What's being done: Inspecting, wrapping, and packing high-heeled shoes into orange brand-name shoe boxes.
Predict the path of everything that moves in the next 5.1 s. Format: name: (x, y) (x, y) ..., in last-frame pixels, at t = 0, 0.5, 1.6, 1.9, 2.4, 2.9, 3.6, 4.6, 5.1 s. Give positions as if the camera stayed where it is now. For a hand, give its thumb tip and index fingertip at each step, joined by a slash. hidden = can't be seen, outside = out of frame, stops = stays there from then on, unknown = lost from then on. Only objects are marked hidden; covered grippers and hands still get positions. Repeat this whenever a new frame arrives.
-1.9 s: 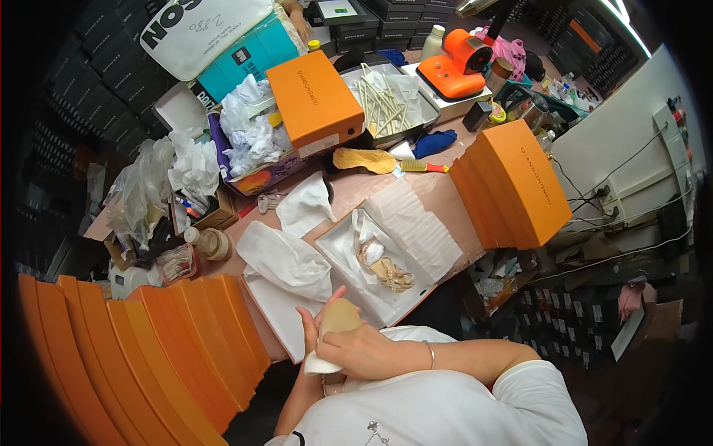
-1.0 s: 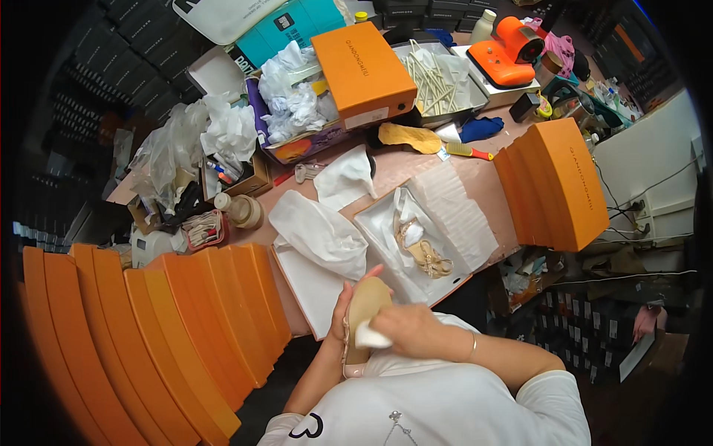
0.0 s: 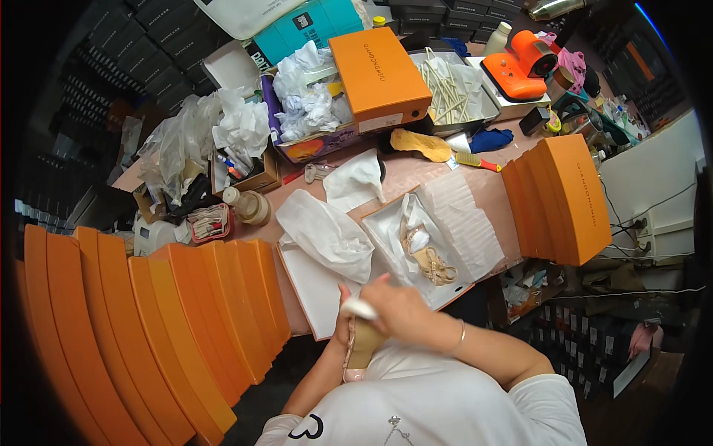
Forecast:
beige strappy high-heeled sandal: (361, 340) (368, 329) (361, 324) (366, 304) (364, 317) (368, 332) (370, 324) (360, 325) (329, 296)
small white and yellow wiping cloth: (359, 309) (386, 293) (355, 327) (351, 325) (352, 322) (379, 324) (415, 273) (374, 322) (306, 177)
left hand: (335, 281)/(384, 275) (349, 279)/(391, 277) (332, 281)/(384, 274) (328, 273)/(380, 268) (333, 273)/(383, 269) (345, 285)/(393, 277) (345, 278)/(388, 271) (347, 281)/(382, 270) (284, 263)/(306, 248)
right hand: (366, 303)/(368, 291) (388, 301)/(395, 290) (364, 332)/(363, 317) (357, 336)/(361, 320) (363, 331)/(359, 315) (387, 332)/(386, 318) (407, 284)/(407, 274) (380, 320)/(382, 311) (339, 248)/(342, 215)

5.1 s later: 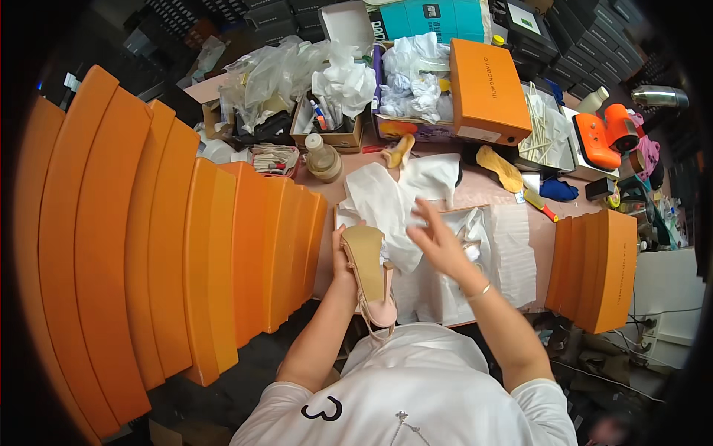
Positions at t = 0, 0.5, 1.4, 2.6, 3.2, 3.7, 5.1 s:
beige strappy high-heeled sandal: (370, 273) (405, 253) (418, 267) (469, 269) (459, 273) (452, 271) (432, 273)
white dust bag: (384, 210) (384, 210) (384, 210) (396, 230) (413, 226) (411, 224) (436, 207)
left hand: (341, 225)/(365, 220) (353, 213)/(376, 201) (396, 277)/(386, 246) (378, 252)/(366, 231) (402, 229)/(395, 227) (407, 224)/(398, 224) (411, 270)/(411, 261)
right hand: (408, 231)/(416, 202) (422, 307)/(431, 275) (430, 314)/(436, 268) (501, 292)/(468, 272) (492, 291)/(458, 270) (485, 284)/(450, 267) (433, 267)/(424, 252)

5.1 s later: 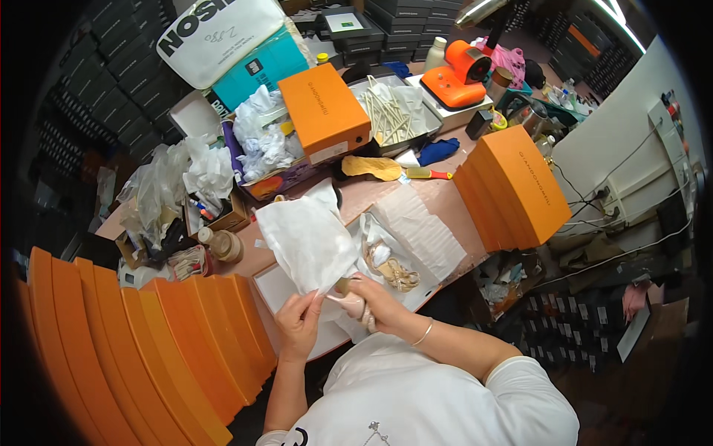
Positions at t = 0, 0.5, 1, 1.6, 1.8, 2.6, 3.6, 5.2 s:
beige strappy high-heeled sandal: (349, 292) (395, 264) hidden hidden hidden hidden hidden hidden
beige strappy high-heeled sandal: hidden hidden (394, 263) (391, 263) (415, 280) (389, 255) (400, 271) hidden
white dust bag: (308, 240) (391, 245) (454, 229) stops
white dust bag: (368, 231) (368, 231) (368, 231) (368, 231) (377, 261) (344, 208) (368, 206) (339, 221)
left hand: (321, 300)/(318, 293) (431, 317)/(434, 302) (375, 275)/(371, 276) (354, 239)/(342, 229) (364, 228)/(355, 217) (323, 247)/(318, 242) (358, 248)/(358, 237) (372, 254)/(357, 241)
right hand: (344, 287)/(333, 279) (399, 260)/(388, 244) (460, 260)/(459, 249) (416, 307)/(398, 278) (442, 323)/(423, 293) (396, 264)/(386, 252) (424, 266)/(390, 265) (435, 272)/(410, 263)

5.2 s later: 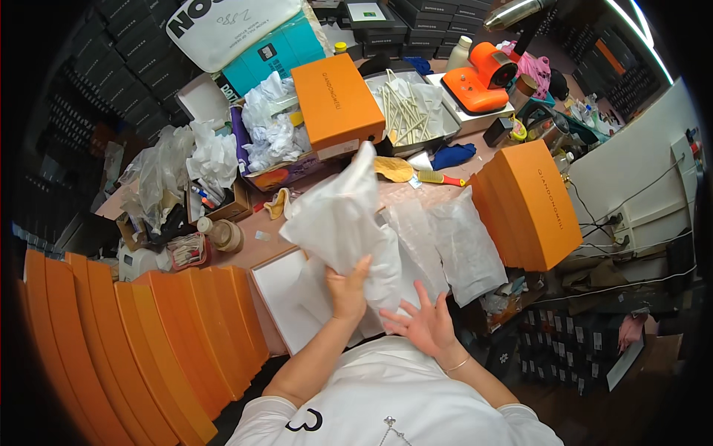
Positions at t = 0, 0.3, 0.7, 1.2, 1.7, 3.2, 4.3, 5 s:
white dust bag: (466, 248) (466, 248) (466, 248) (467, 246) (477, 222) (348, 289) (366, 261) hidden
white dust bag: (343, 226) (462, 256) (379, 289) hidden hidden hidden hidden hidden
orange shoe box base with white interior: (384, 273) (384, 273) (384, 273) (384, 273) (384, 273) (384, 273) (384, 273) (371, 281)
orange shoe box lid: (294, 299) (294, 299) (294, 299) (294, 299) (294, 299) (294, 299) (291, 289) (368, 272)
white translucent packing sheet: (320, 295) (336, 290) (317, 301) (387, 271) (390, 275) (379, 252) hidden hidden
left hand: (374, 263)/(360, 246) (322, 289)/(281, 271) (288, 291)/(295, 286) (398, 295)/(386, 264) (392, 259)/(384, 247) (301, 296)/(300, 252) (318, 309)/(314, 313) (348, 293)/(346, 286)
right hand: (437, 288)/(413, 273) (452, 274)/(449, 259) (388, 301)/(392, 290) (496, 294)/(509, 272) (503, 191)/(500, 186) (407, 317)/(395, 278) (402, 267)/(408, 243) (390, 266)/(394, 258)

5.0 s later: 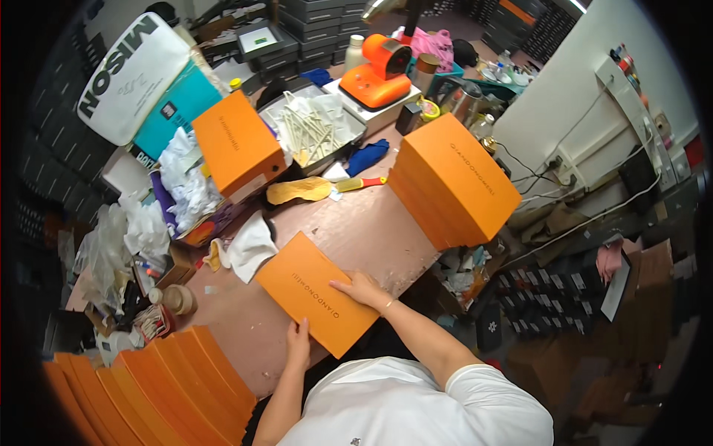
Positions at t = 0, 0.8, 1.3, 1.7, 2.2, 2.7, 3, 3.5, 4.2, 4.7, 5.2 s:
orange shoe box base with white interior: (323, 301) (399, 241) stops
orange shoe box lid: (317, 293) (407, 235) stops
orange shoe box with handwriting on lid: hidden hidden hidden hidden (307, 310) (313, 306) (300, 316) (290, 328) (278, 328) stops
stained yellow and white cleaning cloth: (300, 190) (300, 190) (300, 190) (300, 190) (300, 190) (300, 190) (300, 190) (290, 191) (286, 310) (273, 337) (168, 296)
left hand: (305, 319)/(303, 312) (313, 307)/(309, 296) (289, 323)/(283, 309) (279, 318)/(264, 284) (271, 319)/(282, 318) (298, 333)/(293, 327) (314, 352)/(308, 344) (318, 354)/(317, 352) (285, 304)/(293, 299) (271, 331)/(272, 324) (285, 337)/(268, 325)
right hand: (335, 282)/(339, 273) outside unknown

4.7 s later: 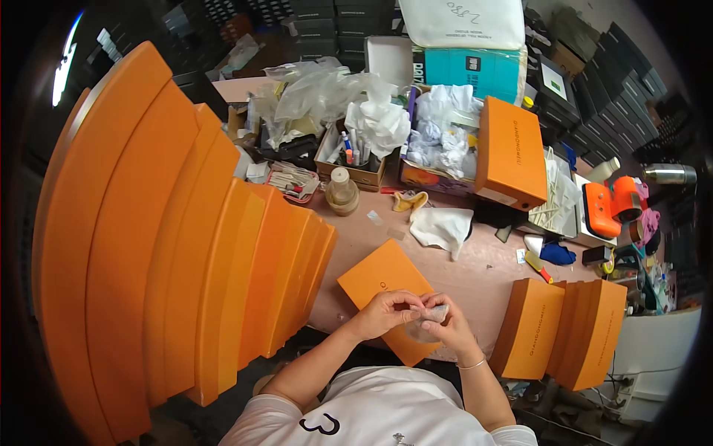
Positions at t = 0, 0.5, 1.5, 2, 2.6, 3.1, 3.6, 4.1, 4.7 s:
stained yellow and white cleaning cloth: (427, 320) (367, 199) (352, 178) (404, 257) (426, 312) (410, 330) (414, 302) (416, 320) (412, 321)
left hand: (418, 310)/(421, 305) (394, 312)/(392, 292) (390, 315)/(389, 297) (384, 310)/(384, 292) (391, 348)/(388, 310) (387, 343)/(387, 306) (386, 343)/(385, 305) unknown
right hand: (420, 320)/(422, 301) (368, 210)/(360, 188) (361, 181)/(374, 158) (394, 240)/(397, 226) (425, 321)/(424, 311) (409, 332)/(410, 323) (412, 313)/(412, 304) (412, 326)/(414, 316) (413, 325)/(412, 317)

